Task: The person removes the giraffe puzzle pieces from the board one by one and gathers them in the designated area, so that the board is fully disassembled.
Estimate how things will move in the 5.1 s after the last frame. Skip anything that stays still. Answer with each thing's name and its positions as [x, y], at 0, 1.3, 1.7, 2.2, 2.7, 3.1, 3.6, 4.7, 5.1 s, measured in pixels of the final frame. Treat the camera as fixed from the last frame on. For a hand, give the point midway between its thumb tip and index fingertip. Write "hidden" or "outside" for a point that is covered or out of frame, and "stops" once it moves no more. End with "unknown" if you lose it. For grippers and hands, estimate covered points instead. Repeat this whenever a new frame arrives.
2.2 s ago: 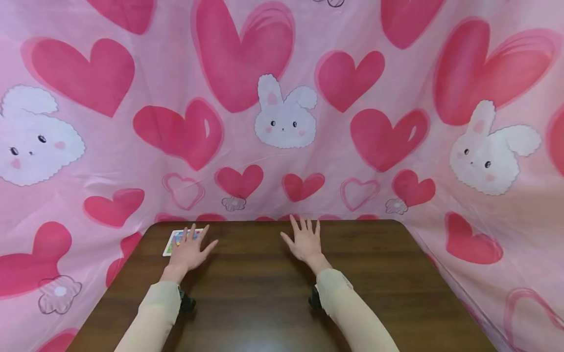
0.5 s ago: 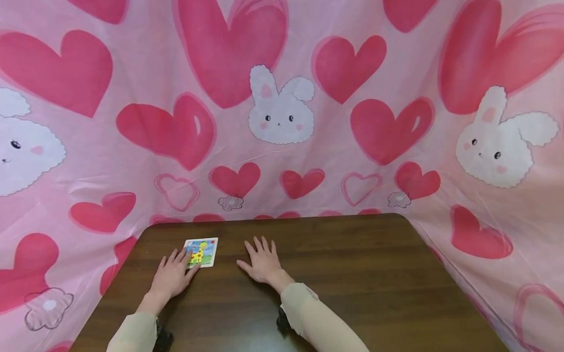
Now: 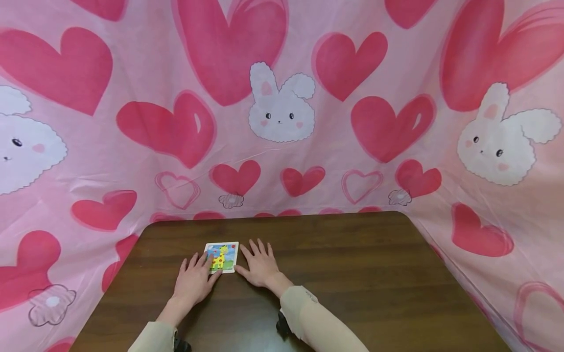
white giraffe puzzle board: [220, 257] [248, 266] stops
blue and white sky puzzle piece: [212, 249] [239, 258] [238, 258] [238, 258] [238, 258] [238, 258] [238, 257] stops
giraffe head puzzle piece: [222, 248] [249, 257] stops
blue puzzle piece with red sun: [232, 248] [260, 257] hidden hidden hidden hidden hidden hidden hidden
giraffe body puzzle piece: [220, 257] [249, 266] stops
left hand: [214, 268] [233, 276] stops
right hand: [236, 259] [261, 270] [250, 261] [238, 261] stops

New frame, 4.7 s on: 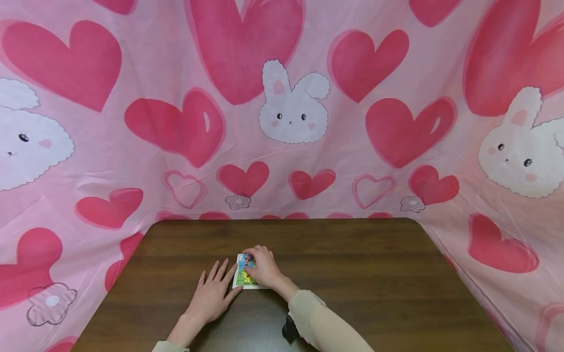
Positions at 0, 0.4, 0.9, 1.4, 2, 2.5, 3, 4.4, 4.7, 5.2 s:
blue and white sky puzzle piece: [248, 259] [247, 258] [253, 249] [285, 233] [307, 236] [309, 240] stops
right hand: [241, 264] [240, 262] [251, 250] [284, 233] [307, 235] [309, 240] [309, 243] [259, 256] [252, 263] [247, 267]

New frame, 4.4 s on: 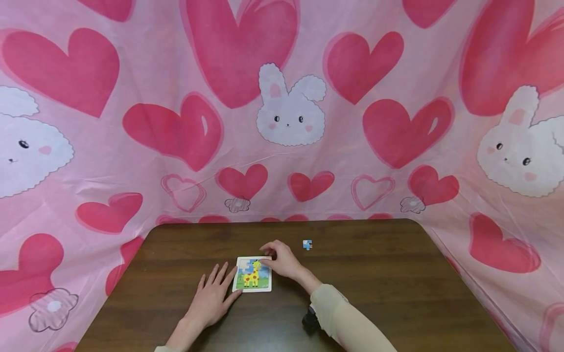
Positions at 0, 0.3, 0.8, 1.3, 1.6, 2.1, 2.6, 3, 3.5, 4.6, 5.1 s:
giraffe head puzzle piece: [255, 264] [255, 264] [254, 263] [253, 264] [254, 263] [254, 262] [255, 263] [253, 262] [252, 262] [304, 238] [335, 237]
right hand: [259, 259] [251, 266] [247, 270] [246, 270] [246, 270] [246, 267] [251, 266] [250, 267] [251, 266] [306, 242] [336, 240]

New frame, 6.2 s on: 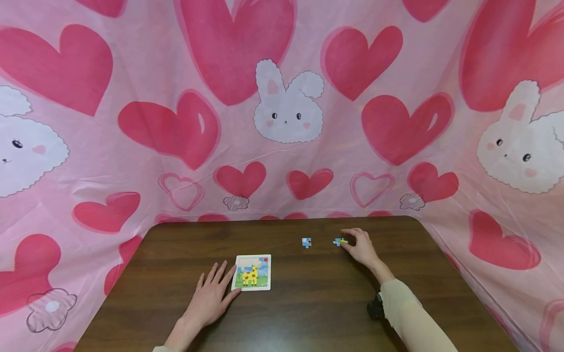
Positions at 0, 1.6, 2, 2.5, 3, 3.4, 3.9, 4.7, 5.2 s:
blue puzzle piece with red sun: [264, 261] [264, 261] [265, 262] [264, 263] [264, 263] [264, 261] [264, 261] [265, 258] [274, 250]
right hand: [342, 239] [263, 264] [259, 270] [258, 270] [257, 270] [258, 266] [261, 264] [263, 262] [275, 252]

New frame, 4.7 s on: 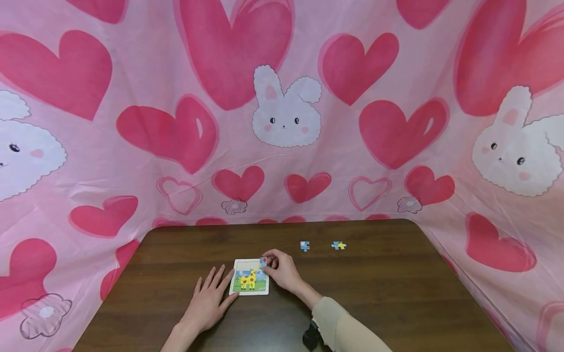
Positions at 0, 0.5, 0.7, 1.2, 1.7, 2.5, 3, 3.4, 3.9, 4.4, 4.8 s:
blue puzzle piece with red sun: [264, 262] [272, 254] [287, 246] [318, 237] [350, 236] [370, 245] stops
right hand: [261, 266] [273, 256] [287, 247] [321, 237] [355, 237] [376, 247] [374, 247] [349, 243] [307, 252] [264, 267] [244, 276]

